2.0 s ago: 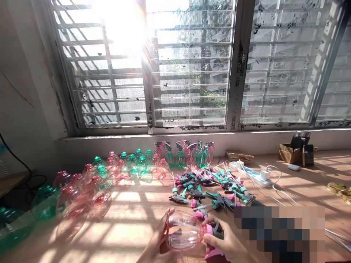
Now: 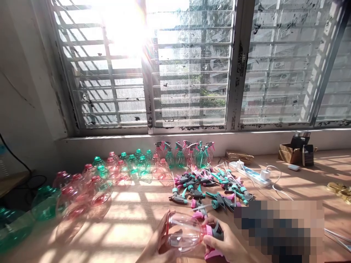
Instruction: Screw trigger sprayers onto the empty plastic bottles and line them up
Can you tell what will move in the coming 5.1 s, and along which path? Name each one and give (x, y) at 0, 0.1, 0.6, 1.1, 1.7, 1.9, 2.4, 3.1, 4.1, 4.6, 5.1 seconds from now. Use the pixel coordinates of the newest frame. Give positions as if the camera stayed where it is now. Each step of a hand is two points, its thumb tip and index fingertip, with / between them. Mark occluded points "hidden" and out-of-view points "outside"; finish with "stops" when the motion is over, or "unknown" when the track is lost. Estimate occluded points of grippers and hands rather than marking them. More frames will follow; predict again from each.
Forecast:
left hand: (174, 250)/(172, 211) (177, 255)/(171, 209) (177, 253)/(171, 211) (173, 246)/(169, 210) (174, 248)/(169, 208) (177, 250)/(169, 209) (178, 255)/(169, 208) (177, 251)/(170, 209) (174, 249)/(169, 210) (177, 249)/(169, 209) (173, 242)/(173, 211)

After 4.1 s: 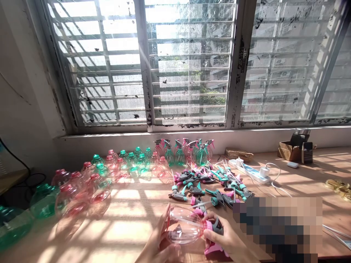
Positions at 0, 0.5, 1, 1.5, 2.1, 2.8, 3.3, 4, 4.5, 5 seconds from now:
left hand: (174, 245)/(169, 207) (176, 246)/(169, 206) (173, 239)/(172, 208) (175, 234)/(174, 211) (174, 244)/(169, 207) (178, 246)/(172, 207) (178, 251)/(173, 207) (175, 246)/(167, 207) (177, 250)/(170, 207) (176, 250)/(168, 205)

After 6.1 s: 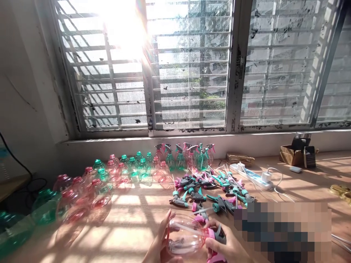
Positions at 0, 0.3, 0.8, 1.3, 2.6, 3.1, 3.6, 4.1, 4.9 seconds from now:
left hand: (177, 257)/(168, 211) (177, 261)/(171, 213) (179, 262)/(168, 211) (179, 262)/(168, 211) (179, 257)/(169, 213) (175, 251)/(168, 212) (177, 254)/(170, 213) outside/(172, 214) (180, 259)/(167, 211)

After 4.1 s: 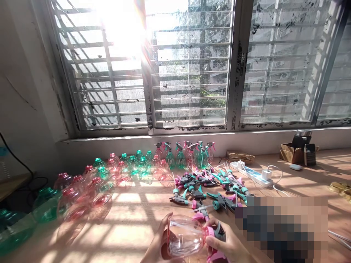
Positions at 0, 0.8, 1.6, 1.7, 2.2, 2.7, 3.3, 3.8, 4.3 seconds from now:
left hand: outside/(172, 212) (180, 256)/(168, 209) (178, 255)/(175, 215) (177, 253)/(172, 212) (179, 253)/(172, 212) (178, 260)/(170, 211) (178, 258)/(169, 209) (177, 246)/(176, 212) (177, 259)/(171, 210)

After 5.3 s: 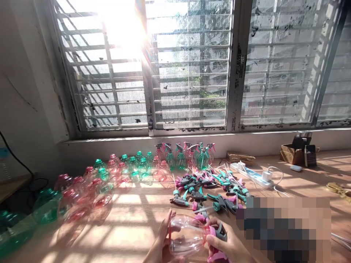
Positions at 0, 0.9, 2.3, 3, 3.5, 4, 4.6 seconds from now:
left hand: (179, 261)/(169, 211) (179, 256)/(173, 213) (178, 255)/(168, 211) (178, 255)/(173, 214) (175, 251)/(172, 214) (177, 252)/(173, 215) (178, 255)/(173, 215)

